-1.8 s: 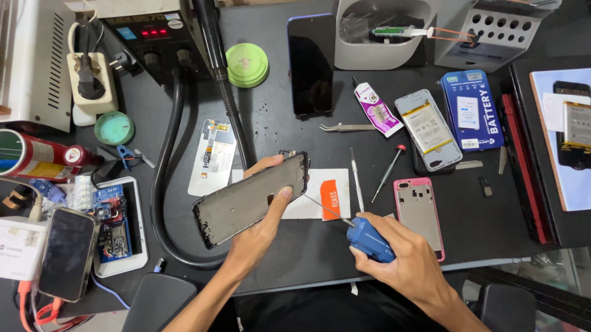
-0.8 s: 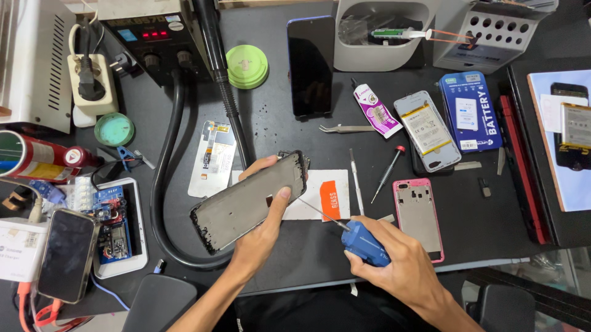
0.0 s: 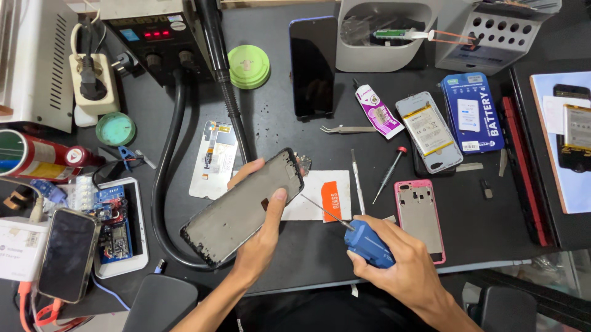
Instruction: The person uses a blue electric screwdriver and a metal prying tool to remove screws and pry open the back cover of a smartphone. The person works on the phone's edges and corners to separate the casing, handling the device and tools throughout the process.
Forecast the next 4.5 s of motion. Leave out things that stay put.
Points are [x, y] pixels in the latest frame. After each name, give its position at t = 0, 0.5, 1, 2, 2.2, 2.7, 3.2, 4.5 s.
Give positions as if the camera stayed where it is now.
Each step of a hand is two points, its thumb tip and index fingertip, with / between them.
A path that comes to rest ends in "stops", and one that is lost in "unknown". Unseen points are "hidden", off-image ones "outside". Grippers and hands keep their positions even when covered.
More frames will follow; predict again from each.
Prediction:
grey phone frame with black edges: [243, 207] [247, 207] [250, 198] [274, 168] [253, 164] [248, 205] [262, 235] [282, 249]
blue electric screwdriver: [370, 245] [365, 247] [448, 207] [485, 242] stops
silver metal prying tool: [357, 184] [357, 184] [357, 184] [357, 184] [357, 184] [368, 183] [398, 273] [398, 268]
left hand: [281, 193]/[259, 162] [284, 195]/[263, 165] [290, 190]/[271, 156] [323, 159]/[298, 118] [308, 153]/[277, 107] [303, 193]/[276, 146] [316, 214]/[280, 171] [335, 224]/[289, 192]
right hand: [352, 253]/[360, 218] [348, 258]/[354, 222] [426, 208]/[451, 180] [366, 223]/[376, 204] [358, 220]/[365, 197] [367, 188]/[370, 180] [379, 252]/[391, 243] [374, 250]/[388, 243]

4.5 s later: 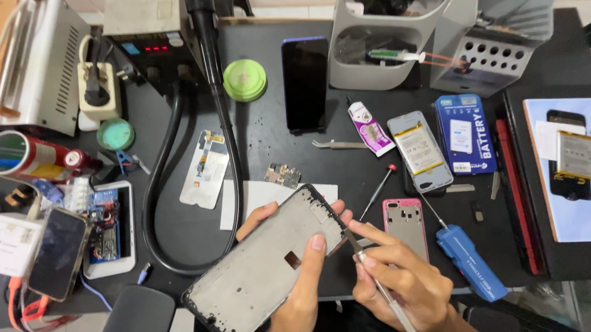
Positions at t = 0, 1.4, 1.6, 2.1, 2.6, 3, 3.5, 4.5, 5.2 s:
grey phone frame with black edges: [265, 261] [259, 252] [255, 256] [258, 248] [257, 250] [258, 227] [260, 197] [242, 208] [244, 215]
silver metal prying tool: [380, 285] [371, 281] [384, 278] [390, 283] [383, 281] [390, 270] [378, 239] [359, 249] [362, 248]
left hand: [318, 238]/[275, 205] [303, 227]/[263, 196] [304, 231]/[265, 197] [314, 223]/[282, 187] [310, 223]/[277, 187] [309, 206]/[279, 167] [310, 184]/[286, 143] [287, 188]/[259, 151] [293, 195]/[266, 160]
right hand: [357, 265]/[369, 259] [340, 250]/[346, 240] [354, 253]/[365, 245] [354, 249]/[364, 244] [350, 246]/[359, 244] [354, 233]/[363, 229] [346, 205]/[355, 198] [327, 216]/[337, 207] [331, 217]/[341, 209]

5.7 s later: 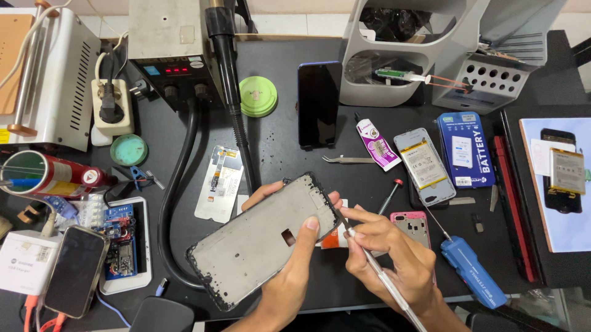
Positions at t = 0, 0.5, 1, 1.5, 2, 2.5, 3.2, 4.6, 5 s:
silver metal prying tool: [380, 273] [378, 273] [381, 281] [374, 279] [361, 286] [367, 280] [371, 276] [384, 281] [377, 275]
left hand: [312, 220]/[284, 185] [311, 221]/[284, 186] [312, 225]/[282, 188] [311, 230]/[282, 191] [307, 231]/[281, 190] [309, 229]/[282, 191] [309, 226]/[282, 191] stops
right hand: [350, 240]/[361, 237] [348, 244]/[361, 242] [351, 252]/[365, 247] [346, 256]/[362, 250] [339, 271]/[337, 262] [346, 260]/[360, 256] [345, 249]/[356, 244] [354, 251]/[367, 249] [350, 252]/[362, 250]

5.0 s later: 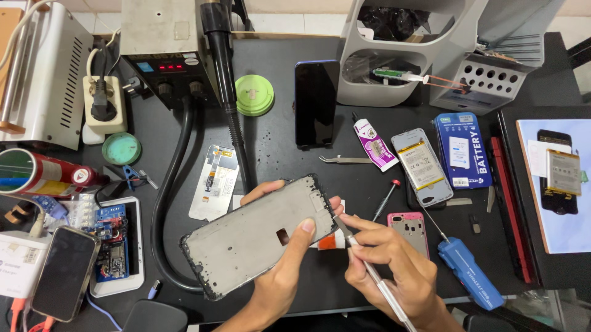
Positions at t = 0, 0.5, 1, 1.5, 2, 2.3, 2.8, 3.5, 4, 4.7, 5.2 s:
grey phone frame with black edges: [260, 236] [261, 237] [261, 239] [262, 239] [263, 239] [264, 239] [263, 241] [261, 239] [267, 244] [269, 245] [275, 249]
left hand: [307, 223]/[284, 184] [310, 222]/[283, 181] [310, 224]/[286, 183] [311, 224]/[287, 183] [312, 224]/[288, 184] [313, 224]/[288, 184] [313, 225]/[288, 186] [311, 223]/[286, 184] [314, 223]/[288, 186] [318, 226]/[293, 189] [322, 231]/[298, 193]
right hand: [348, 252]/[361, 250] [346, 247]/[357, 242] [346, 251]/[357, 249] [345, 250]/[357, 250] [345, 248]/[355, 248] [349, 249]/[361, 247] [346, 248]/[360, 247] [344, 246]/[354, 242] [341, 244]/[349, 241] [344, 243]/[352, 237] [344, 244]/[351, 235]

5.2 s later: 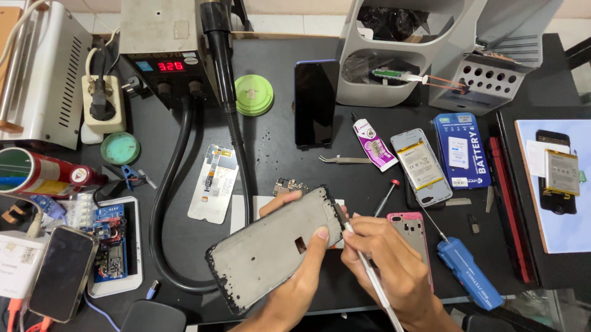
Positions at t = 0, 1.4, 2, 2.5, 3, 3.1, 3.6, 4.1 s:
left hand: [322, 230]/[298, 193] [314, 226]/[287, 186] [315, 227]/[289, 188] stops
right hand: [344, 243]/[351, 234] [344, 250]/[358, 248] [342, 249]/[355, 250] [345, 248]/[359, 251] [345, 251]/[357, 253] stops

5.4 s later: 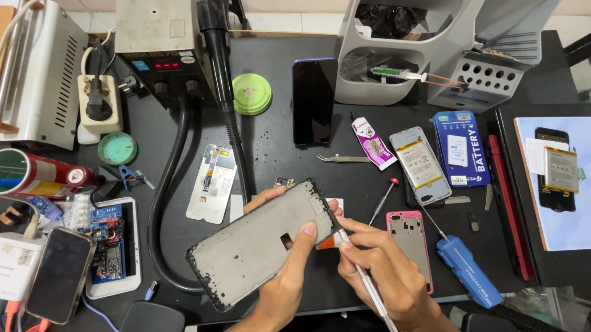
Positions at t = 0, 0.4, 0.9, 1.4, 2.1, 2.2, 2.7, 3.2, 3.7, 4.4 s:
grey phone frame with black edges: [262, 244] [261, 245] [263, 247] [265, 244] [297, 265] [308, 266] [311, 267] [302, 236] [309, 241] [305, 227]
silver metal prying tool: [365, 277] [368, 278] [361, 278] [365, 275] [391, 229] [388, 229] [386, 232] [445, 237] [437, 238] [372, 250]
left hand: [309, 227]/[284, 189] [311, 227]/[285, 188] [314, 227]/[287, 189] [314, 227]/[289, 189] [336, 238]/[320, 209] [341, 235]/[328, 209] [343, 239]/[329, 211] [342, 255]/[342, 199] [348, 262]/[351, 206] [322, 221]/[335, 206]
right hand: [340, 248]/[348, 247] [342, 250]/[354, 251] [339, 252]/[350, 250] [340, 246]/[349, 243] [348, 226]/[350, 213] [348, 223]/[350, 213] [351, 233]/[361, 222] [415, 222]/[417, 236] [397, 225]/[385, 212] [341, 237]/[346, 228]

